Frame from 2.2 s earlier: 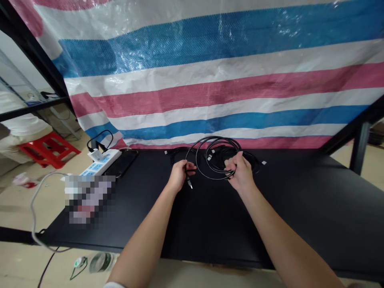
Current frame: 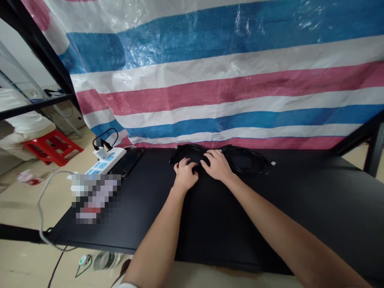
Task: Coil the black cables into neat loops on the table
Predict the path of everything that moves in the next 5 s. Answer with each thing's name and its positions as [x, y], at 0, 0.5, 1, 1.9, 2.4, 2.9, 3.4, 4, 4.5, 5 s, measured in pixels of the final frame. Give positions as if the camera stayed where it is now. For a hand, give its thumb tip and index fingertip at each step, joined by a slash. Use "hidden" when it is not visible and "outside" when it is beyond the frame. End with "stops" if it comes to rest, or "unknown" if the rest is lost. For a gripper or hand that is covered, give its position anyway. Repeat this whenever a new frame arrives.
black cable: [246, 160] [242, 159] [244, 159] [252, 152] [237, 152] [216, 148] [216, 149] [222, 154] [220, 152] [227, 146]
left hand: [196, 174]/[201, 168] [197, 171]/[206, 170] [199, 172]/[205, 172] [215, 172]/[207, 157] [191, 152]/[188, 164] [159, 147]/[165, 162] [166, 145]/[169, 160] [162, 150]/[167, 156] [170, 148]/[171, 159] [176, 149]/[178, 160]
right hand: [202, 160]/[201, 156] [257, 156]/[254, 157] [261, 163]/[264, 164] [274, 150]/[272, 153] [298, 146]/[276, 152] unknown

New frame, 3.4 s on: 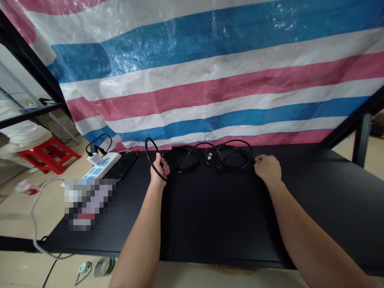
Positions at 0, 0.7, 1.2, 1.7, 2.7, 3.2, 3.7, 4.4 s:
black cable: [205, 149] [209, 154] [207, 152] [213, 146] [215, 169] [217, 174] [214, 173] [188, 160]
left hand: [157, 148]/[161, 163] [153, 153]/[159, 159] [161, 150]/[163, 162] [166, 151]/[170, 162] [193, 164]/[192, 174] [203, 169]/[202, 168] [200, 159]/[201, 167] [177, 159]/[174, 150]
right hand: [251, 156]/[254, 159] [289, 143]/[288, 149] [239, 153]/[238, 156] [239, 151]/[245, 156] [233, 159]/[227, 169] [227, 168]/[235, 171] [223, 162]/[233, 172] [201, 158]/[202, 163]

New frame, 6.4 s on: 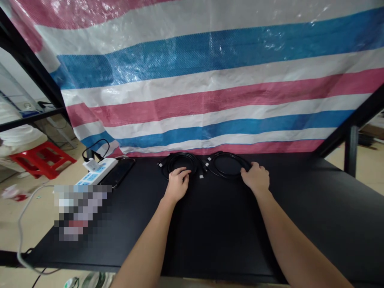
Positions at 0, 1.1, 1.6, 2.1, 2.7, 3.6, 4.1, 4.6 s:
black cable: [229, 165] [228, 159] [211, 161] [210, 159] [226, 180] [214, 160] [215, 156] [209, 160]
left hand: [187, 175]/[192, 172] [186, 171]/[188, 166] [179, 163]/[179, 168] [158, 162]/[162, 172] [170, 160]/[170, 177] [136, 158]/[142, 167] unknown
right hand: [242, 168]/[249, 163] [248, 163]/[249, 159] [237, 167]/[232, 164] [250, 158]/[250, 163] [239, 170]/[237, 173] [259, 159]/[262, 164] [272, 153]/[269, 155] [243, 164]/[247, 159]

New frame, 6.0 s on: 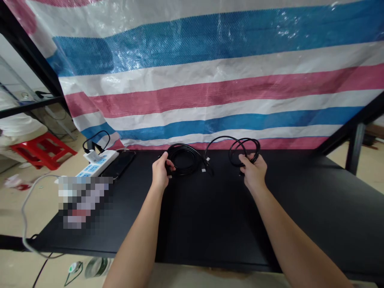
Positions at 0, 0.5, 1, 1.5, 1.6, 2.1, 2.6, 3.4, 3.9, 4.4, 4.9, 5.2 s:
black cable: [225, 150] [219, 161] [210, 169] [200, 162] [197, 162] [179, 157] [180, 160] [225, 161] [228, 164] stops
stack of coiled black cables: [184, 160] [184, 160] [184, 160] [184, 160] [184, 160] [184, 160] [178, 161] [225, 163] [233, 163] stops
left hand: [167, 150]/[167, 163] [191, 155]/[191, 167] [190, 155]/[189, 173] [182, 153]/[182, 153] [181, 154]/[177, 151] [168, 161]/[164, 155] [171, 164]/[164, 157] [173, 164]/[176, 166] [169, 160]/[171, 160] unknown
right hand: [238, 153]/[246, 157] [251, 153]/[240, 166] [218, 169]/[227, 173] [210, 164]/[214, 172] [209, 165]/[213, 173] [190, 152]/[191, 157] [183, 163]/[188, 165] [235, 165]/[235, 168] [249, 157]/[247, 154] [254, 159]/[251, 158] [243, 161]/[243, 162] [247, 156]/[243, 158]

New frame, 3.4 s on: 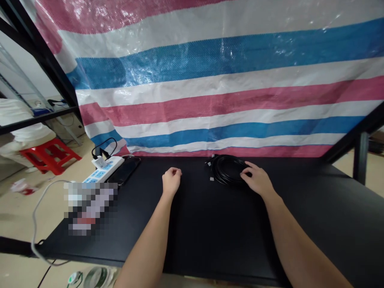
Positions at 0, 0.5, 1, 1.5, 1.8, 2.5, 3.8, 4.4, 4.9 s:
black cable: [229, 168] [233, 171] [236, 172] [234, 172] [234, 170] [221, 163] [200, 189] [204, 155] [194, 162]
stack of coiled black cables: [229, 170] [237, 170] stops
left hand: [178, 171]/[181, 173] [175, 167]/[176, 167] unknown
right hand: [239, 173]/[239, 175] [253, 165]/[251, 162] [258, 167]/[255, 166] [248, 169]/[248, 170] [251, 164]/[247, 165] [269, 159]/[258, 163] [223, 176]/[220, 178] [257, 160]/[253, 165] unknown

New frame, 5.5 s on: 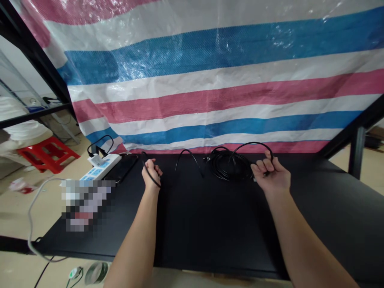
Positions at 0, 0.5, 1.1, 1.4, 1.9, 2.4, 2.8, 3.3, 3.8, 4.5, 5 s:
black cable: [198, 160] [200, 162] [206, 159] [218, 158] [218, 161] [209, 163] [220, 164] [207, 164] [188, 163] [185, 169] [183, 164]
left hand: [149, 156]/[152, 162] [154, 158]/[157, 165] [160, 158]/[162, 164] [180, 157]/[179, 168] [174, 156]/[176, 170] [178, 159]/[180, 174] [202, 167]/[200, 176] [192, 168]/[188, 164] [178, 171]/[173, 165] [171, 171]/[174, 164] [181, 178]/[182, 169]
right hand: [269, 153]/[264, 159] [244, 164]/[250, 162] unknown

